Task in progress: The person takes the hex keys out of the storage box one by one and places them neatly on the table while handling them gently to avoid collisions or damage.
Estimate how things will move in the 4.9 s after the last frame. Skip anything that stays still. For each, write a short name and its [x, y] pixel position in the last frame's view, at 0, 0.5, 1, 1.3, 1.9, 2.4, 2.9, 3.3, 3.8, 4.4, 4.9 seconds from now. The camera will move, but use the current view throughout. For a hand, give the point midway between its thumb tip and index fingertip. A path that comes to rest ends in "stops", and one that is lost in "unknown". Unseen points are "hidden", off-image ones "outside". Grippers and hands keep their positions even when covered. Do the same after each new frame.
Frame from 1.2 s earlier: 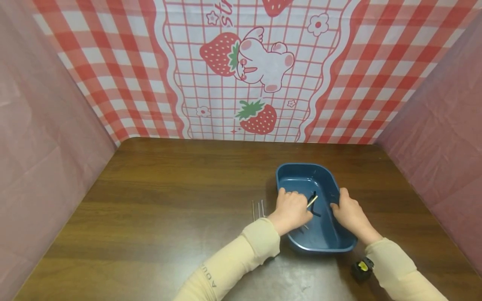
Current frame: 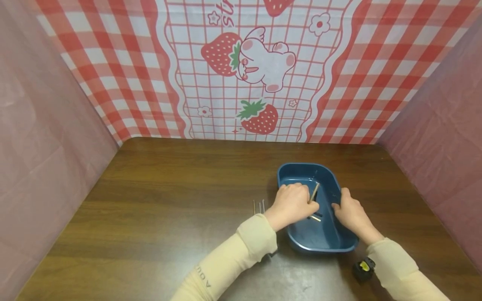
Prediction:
gold hex key: [313, 196] [308, 191] [294, 189] [284, 189] [264, 197] [256, 205] [248, 212] [249, 217] stops
left hand: [312, 204] [309, 197] [296, 195] [287, 195] [267, 202] [259, 210] [251, 218] [250, 220] [251, 221] [251, 220] [253, 216]

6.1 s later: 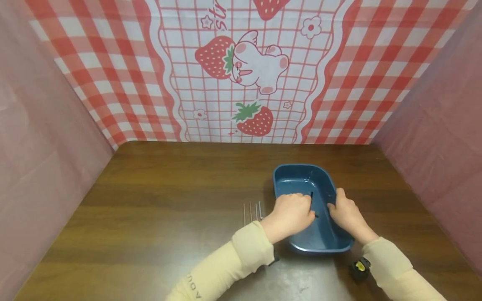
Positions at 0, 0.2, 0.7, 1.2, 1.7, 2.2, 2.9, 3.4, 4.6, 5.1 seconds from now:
black hex key: hidden hidden hidden [310, 197] [309, 199] [309, 201] [310, 207] [308, 199] [302, 194] [285, 191]
left hand: [312, 210] [316, 211] [312, 209] [308, 207] [306, 206] [305, 211] [306, 213] [308, 205] [306, 198] [288, 195]

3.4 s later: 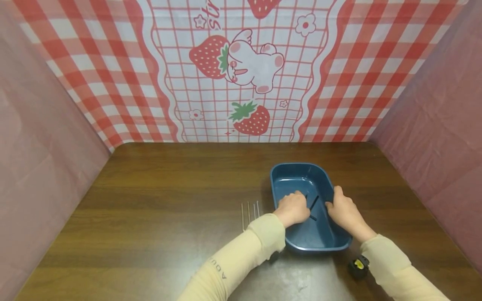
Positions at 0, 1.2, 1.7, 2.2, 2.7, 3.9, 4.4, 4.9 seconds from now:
black hex key: [306, 198] [299, 193] [282, 191] [265, 191] [249, 194] [235, 217] stops
left hand: [306, 204] [303, 197] [285, 194] [269, 196] [253, 199] [238, 222] [237, 223] [237, 227]

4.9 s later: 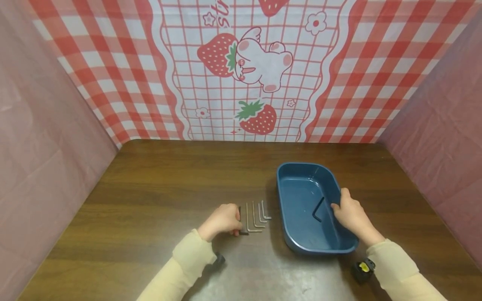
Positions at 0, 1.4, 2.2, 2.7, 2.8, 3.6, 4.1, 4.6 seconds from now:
left hand: [243, 226] [314, 212] [319, 212] [317, 207] [316, 209] [314, 213] [315, 210] [306, 203]

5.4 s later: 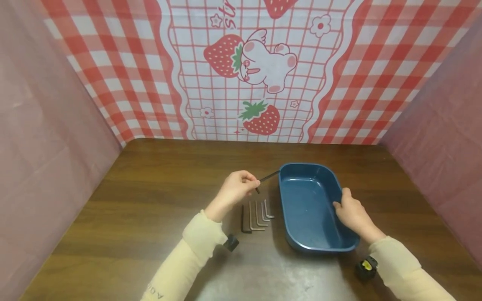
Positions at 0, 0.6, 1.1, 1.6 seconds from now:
black hex key: [264, 178] [230, 201] [227, 215] [231, 224]
left hand: [262, 184] [229, 202] [226, 216] [234, 231]

